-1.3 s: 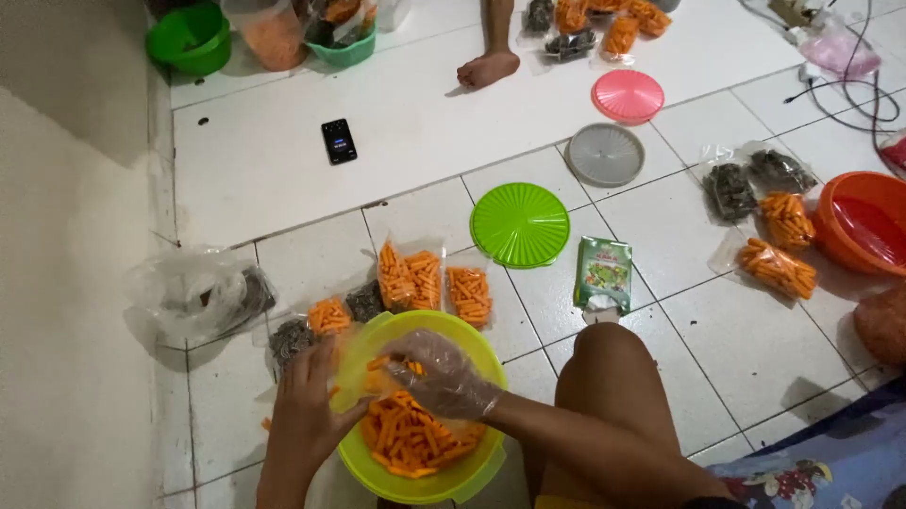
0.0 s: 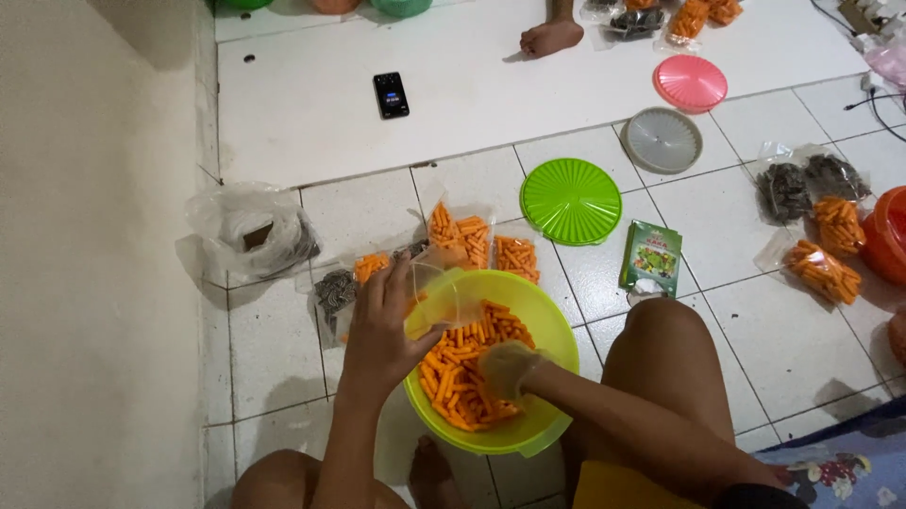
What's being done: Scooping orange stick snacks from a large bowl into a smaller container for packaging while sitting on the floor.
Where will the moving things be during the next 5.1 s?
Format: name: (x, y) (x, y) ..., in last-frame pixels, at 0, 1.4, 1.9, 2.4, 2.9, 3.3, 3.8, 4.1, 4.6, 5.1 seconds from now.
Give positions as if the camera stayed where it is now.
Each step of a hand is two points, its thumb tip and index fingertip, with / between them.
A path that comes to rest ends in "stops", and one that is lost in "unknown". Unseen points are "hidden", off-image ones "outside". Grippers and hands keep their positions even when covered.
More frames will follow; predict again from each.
clear plastic zip pouch: (436, 297) (411, 329) (412, 327) (410, 325) (279, 323) (381, 289) (391, 303) (380, 308) (383, 317) (393, 317)
left hand: (445, 326)/(410, 256) (426, 358)/(392, 291) (423, 361)/(392, 292) (414, 360)/(390, 295) (289, 310)/(196, 297) (399, 316)/(342, 260) (412, 329)/(354, 271) (409, 328)/(349, 272) (403, 350)/(353, 285) (411, 345)/(364, 281)
right hand: (512, 393)/(504, 384) (456, 336)/(464, 346) (463, 313)/(458, 305) (464, 306)/(460, 299) (485, 405)/(474, 386) (489, 390)/(489, 390) (452, 362)/(452, 359) (441, 352)/(460, 351) stops

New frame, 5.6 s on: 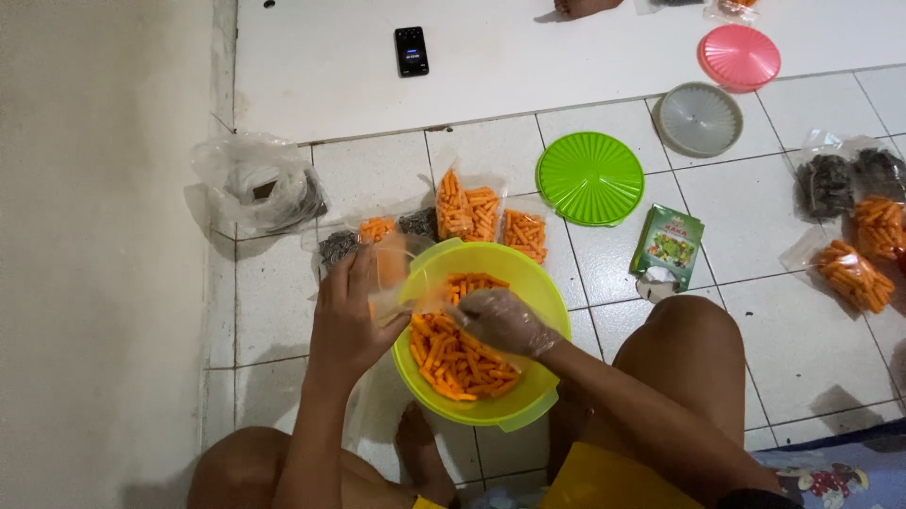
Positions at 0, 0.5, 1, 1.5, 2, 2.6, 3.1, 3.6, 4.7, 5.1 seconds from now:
clear plastic zip pouch: (398, 283) (410, 297) (415, 298) (408, 279) (344, 259) (412, 230) (384, 245) (403, 269) (411, 290) (420, 288)
left hand: (410, 312)/(372, 245) (417, 324)/(401, 251) (427, 322)/(416, 252) (414, 308)/(384, 240) (383, 277)/(297, 224) (436, 253)/(372, 193) (412, 267)/(344, 213) (414, 295)/(372, 229) (425, 311)/(404, 241) (434, 313)/(424, 247)
right hand: (456, 313)/(468, 320) (493, 261)/(503, 282) (465, 286)/(465, 280) (479, 258)/(472, 269) (469, 324)/(464, 304) (483, 326)/(486, 316) (466, 315)/(475, 325) (472, 325)/(484, 328) (480, 250)/(479, 250) (466, 281)/(470, 274)

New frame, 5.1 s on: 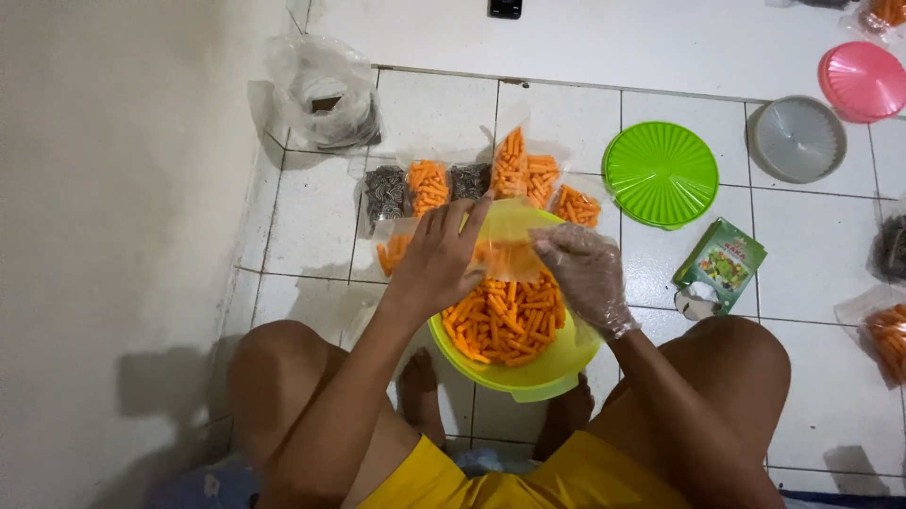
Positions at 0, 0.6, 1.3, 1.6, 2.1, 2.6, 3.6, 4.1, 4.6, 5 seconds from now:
clear plastic zip pouch: (474, 240) (376, 168) (455, 189) (454, 201) (463, 209) (474, 238) (369, 190) (410, 200) (420, 204) (433, 206)
left hand: (480, 269)/(491, 199) (428, 187)/(324, 138) (481, 212)/(407, 144) (483, 219)/(416, 154) (474, 235)/(435, 157) (476, 262)/(476, 186) (412, 205)/(311, 155) (443, 226)/(365, 159) (444, 236)/(382, 157) (448, 243)/(403, 169)
right hand: (526, 245)/(532, 239) (514, 296)/(515, 268) (525, 306)/(530, 294) (514, 293)/(523, 304) (502, 291)/(505, 293) (573, 225)/(589, 218) (517, 317)/(528, 309) (495, 340)/(505, 325) (491, 341)/(495, 334) (491, 320)/(505, 333)

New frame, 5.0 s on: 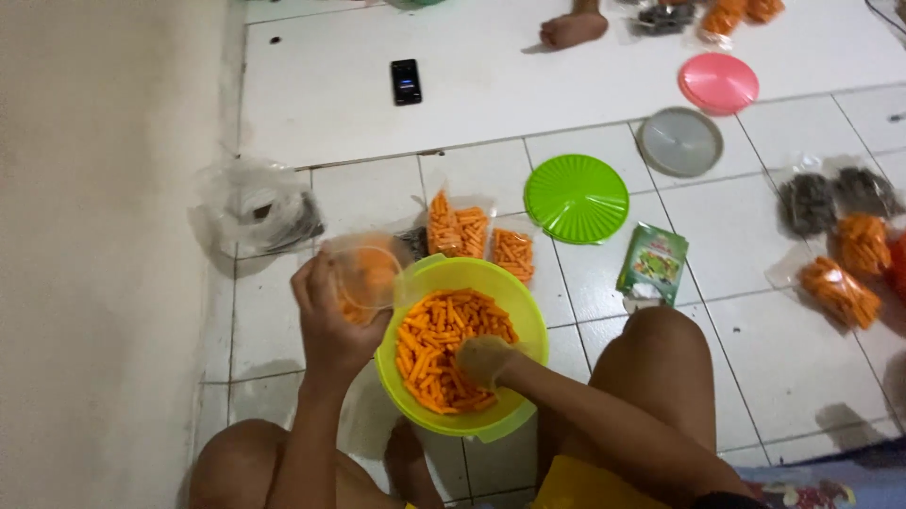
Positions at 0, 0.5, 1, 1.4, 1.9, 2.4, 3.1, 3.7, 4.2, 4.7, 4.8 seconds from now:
clear plastic zip pouch: (365, 276) (379, 285) (399, 298) (362, 276) (352, 270) (369, 261) (401, 266) (408, 320) (420, 347) (371, 293) (322, 279)
left hand: (390, 305)/(328, 252) (400, 307)/(362, 245) (418, 317)/(400, 254) (391, 300)/(336, 243) (385, 292)/(307, 241) (401, 280)/(332, 227) (418, 290)/(353, 230) (415, 345)/(371, 289) (441, 367)/(408, 311) (395, 312)/(338, 266) (361, 299)/(281, 258)
right hand: (464, 366)/(479, 376) (453, 299)/(452, 288) (448, 281)/(449, 271) (466, 266)/(452, 263) (456, 328)/(451, 316) (463, 330)/(465, 323) (446, 331)/(456, 333) (490, 297)/(487, 295) (468, 331)/(466, 310) (496, 278)/(478, 264) (468, 289)/(456, 280)

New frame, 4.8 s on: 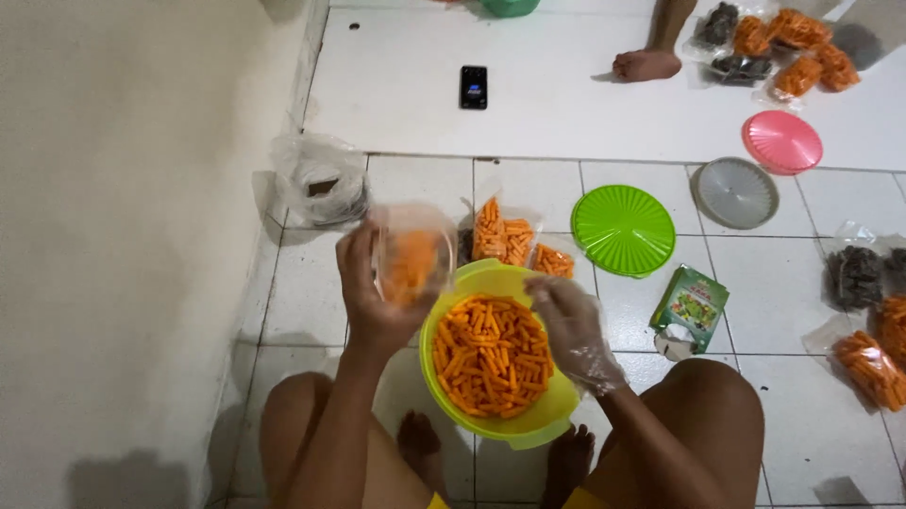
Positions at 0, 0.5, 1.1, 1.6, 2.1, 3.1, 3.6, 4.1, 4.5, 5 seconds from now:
clear plastic zip pouch: (412, 257) (463, 233) (457, 223) (453, 240) (447, 255) (443, 263) (444, 259) (449, 261) (455, 280) (465, 290)
left hand: (441, 284)/(382, 230) (490, 262)/(426, 191) (479, 254)/(427, 189) (473, 263)/(421, 196) (468, 282)/(413, 212) (461, 289)/(409, 220) (458, 289)/(415, 220) (461, 291)/(425, 225) (452, 309)/(444, 236) (469, 313)/(475, 248)
right hand: (533, 295)/(522, 284) (505, 327)/(507, 327) (517, 315)/(524, 339) (507, 338)/(516, 350) (503, 320)/(507, 319) (505, 318)/(516, 318) (503, 313)/(514, 306) (491, 314)/(511, 326) (524, 283)/(532, 287) (529, 291)/(532, 275)

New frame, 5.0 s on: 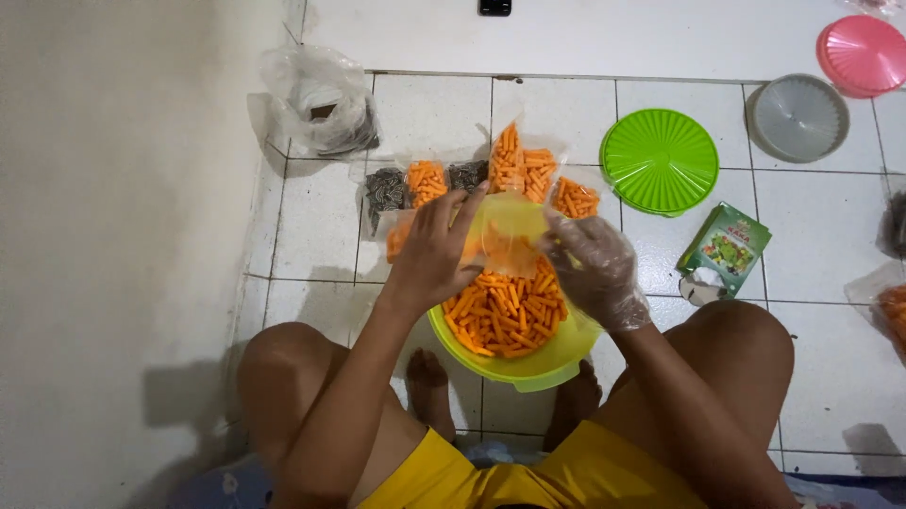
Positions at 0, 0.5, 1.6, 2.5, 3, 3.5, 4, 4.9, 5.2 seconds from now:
clear plastic zip pouch: (474, 236) (350, 193) (434, 208) (457, 216) (467, 233) (364, 198) (368, 227) (394, 202) (433, 207)
left hand: (479, 260)/(485, 189) (374, 190)/(284, 134) (466, 242)/(398, 167) (465, 244)/(430, 170) (465, 261)/(463, 185) (417, 215)/(328, 154) (412, 216)/(277, 187) (449, 238)/(334, 162) (465, 244)/(413, 161)
right hand: (545, 238)/(549, 220) (520, 282)/(517, 265) (525, 285)/(535, 296) (502, 278)/(503, 273) (538, 237)/(542, 227) (513, 250)/(508, 237) (513, 323)/(515, 296) (531, 274)/(539, 287) (514, 275)/(496, 260)

